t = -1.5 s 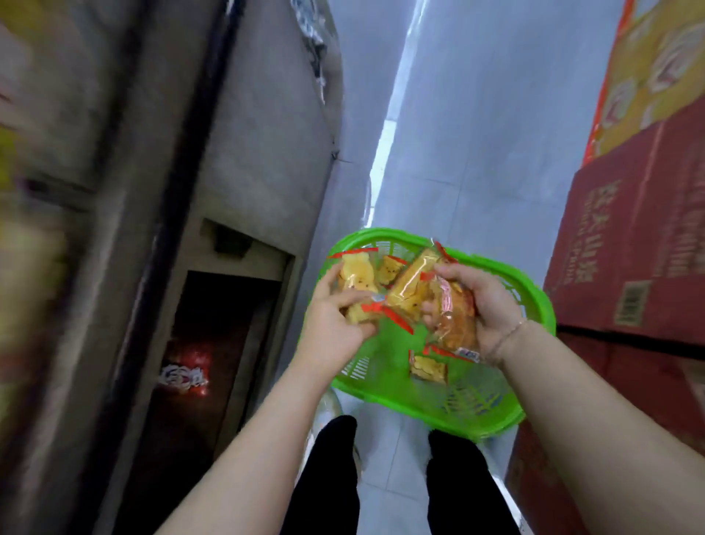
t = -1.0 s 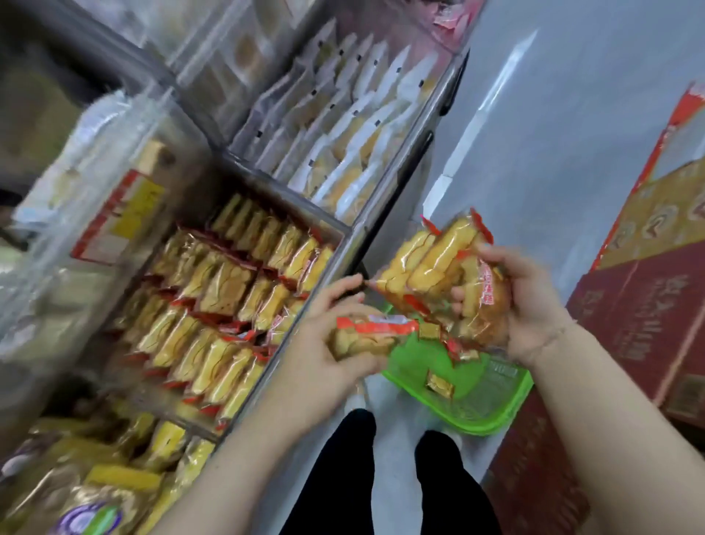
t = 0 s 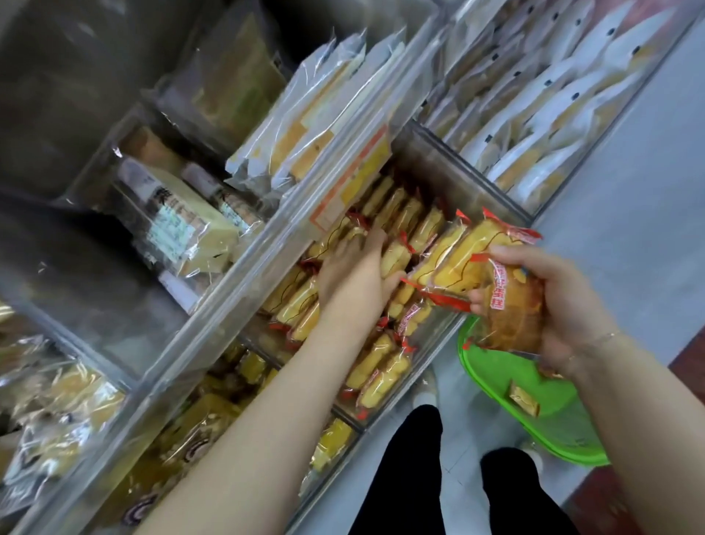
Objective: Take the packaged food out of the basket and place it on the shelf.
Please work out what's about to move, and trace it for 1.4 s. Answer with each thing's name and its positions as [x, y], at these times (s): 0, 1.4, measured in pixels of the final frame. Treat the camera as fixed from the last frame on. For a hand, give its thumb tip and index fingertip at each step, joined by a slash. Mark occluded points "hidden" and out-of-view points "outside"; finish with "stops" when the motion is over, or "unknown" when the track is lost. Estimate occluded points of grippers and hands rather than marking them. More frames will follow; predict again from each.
yellow bear cake packet: [392, 258] [412, 279]
bunch of yellow bear cake packets: [463, 257] [517, 243]
brown-backed bear cake packet: [512, 307] [563, 305]
left hand: [403, 271]/[377, 230] [411, 294]/[406, 262]
right hand: [489, 261]/[471, 261] [543, 243]/[524, 248]

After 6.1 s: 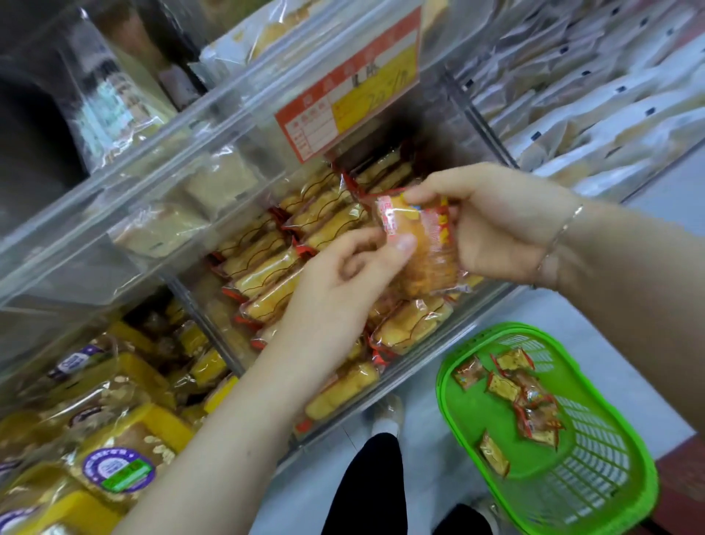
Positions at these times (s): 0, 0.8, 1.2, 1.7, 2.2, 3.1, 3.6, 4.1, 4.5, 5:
brown-backed bear cake packet: [422, 243] [391, 251] [430, 239] [439, 273] [410, 299] [393, 317] stops
left hand: [419, 235]/[412, 228] [368, 242]/[378, 237] [415, 353]/[396, 325] [411, 354]/[428, 332] [371, 310]/[373, 292] [345, 322]/[345, 316] [365, 318]/[361, 290] [369, 284]/[389, 254] [378, 282]/[395, 253] [372, 281]/[347, 234]
right hand: [398, 201]/[385, 209] [394, 278]/[397, 200] [440, 245]/[425, 220] [457, 269]/[424, 254] [409, 294]/[406, 283] [376, 275]/[395, 269] [396, 267]/[401, 271] [400, 313]/[412, 293] [392, 318]/[425, 295] [384, 270]/[417, 242]

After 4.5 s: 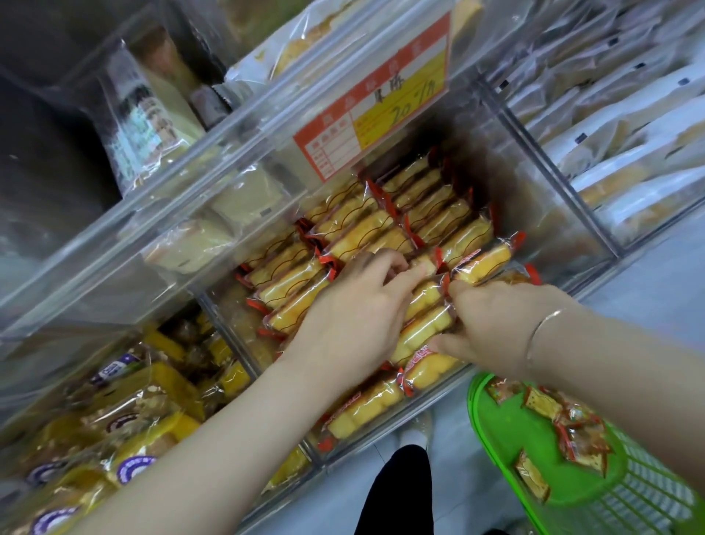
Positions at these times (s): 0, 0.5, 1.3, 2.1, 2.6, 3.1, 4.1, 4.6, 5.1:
bear cake packet with colorful dots: hidden hidden hidden hidden hidden hidden [566, 446] [547, 452] [579, 462]
yellow bear cake packet: hidden hidden hidden hidden hidden hidden [546, 422] [564, 428] [549, 432]
bear cake packet with colorful dots: hidden hidden hidden hidden hidden hidden [571, 401] [566, 408] [559, 416]
left hand: [405, 297]/[423, 265] [398, 296]/[372, 247] [355, 229]/[325, 187] [463, 319]/[450, 243] [399, 256]/[409, 202] [514, 301]/[527, 264] [543, 430]/[542, 406] [550, 426]/[589, 398] [564, 431]/[556, 396]
right hand: [419, 334]/[455, 310] [411, 284]/[447, 253] [352, 182]/[365, 178] [445, 335]/[464, 323] [435, 323]/[456, 306] [507, 263]/[505, 250] [571, 441]/[593, 428] [543, 468]/[560, 457] [565, 460]/[577, 468]

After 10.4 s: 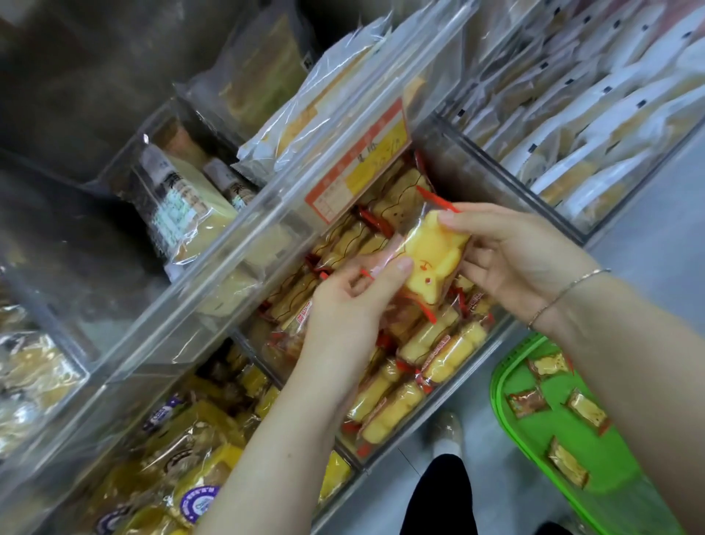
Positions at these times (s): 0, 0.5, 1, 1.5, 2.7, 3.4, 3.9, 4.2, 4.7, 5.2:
brown-backed bear cake packet: [527, 402] [527, 402] [527, 402] [527, 402] [527, 402] [527, 402] [527, 402] [527, 402] [527, 402] [541, 399]
yellow bear cake packet: [427, 256] [428, 203] [438, 215] [418, 215] hidden hidden hidden hidden hidden hidden
bear cake packet with colorful dots: [295, 328] [295, 328] [352, 320] [393, 289] [460, 267] [434, 219] [445, 215] [459, 218] hidden hidden
left hand: [411, 262]/[405, 255] [424, 212]/[410, 199] [367, 317]/[342, 255] [383, 236]/[385, 243] [435, 264]/[427, 215] [423, 239]/[402, 221] [436, 236]/[439, 176] [443, 239]/[446, 172] [619, 381]/[633, 381] [538, 407]/[526, 389]
right hand: [436, 220]/[431, 208] [428, 196]/[435, 195] [437, 219]/[437, 219] [414, 231]/[425, 201] [472, 272]/[487, 235] [448, 218]/[456, 193] [440, 222]/[440, 225] [446, 230]/[459, 199] [690, 392]/[691, 391] [559, 459]/[565, 449]

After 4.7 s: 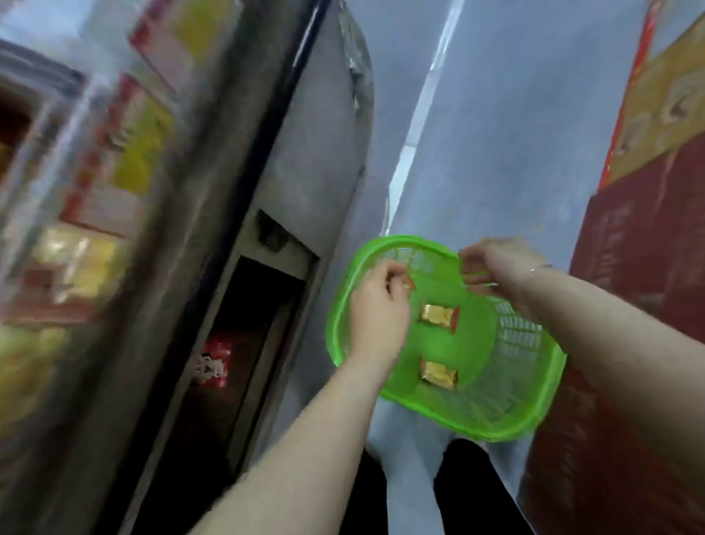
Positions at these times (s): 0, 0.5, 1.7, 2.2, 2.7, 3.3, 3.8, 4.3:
yellow bear cake packet: [438, 374] [428, 369] [468, 268] hidden hidden hidden hidden outside
yellow bear cake packet: [438, 315] [438, 315] [461, 228] hidden hidden hidden outside outside
yellow bear cake packet: [389, 291] [389, 291] [353, 250] hidden outside outside stops
brown-backed bear cake packet: [405, 283] [394, 325] [399, 277] hidden outside hidden hidden outside
left hand: [394, 281]/[408, 273] [396, 334]/[382, 323] [420, 258]/[405, 265] unknown
right hand: [460, 258]/[457, 257] [430, 373]/[433, 359] [441, 263]/[438, 249] unknown

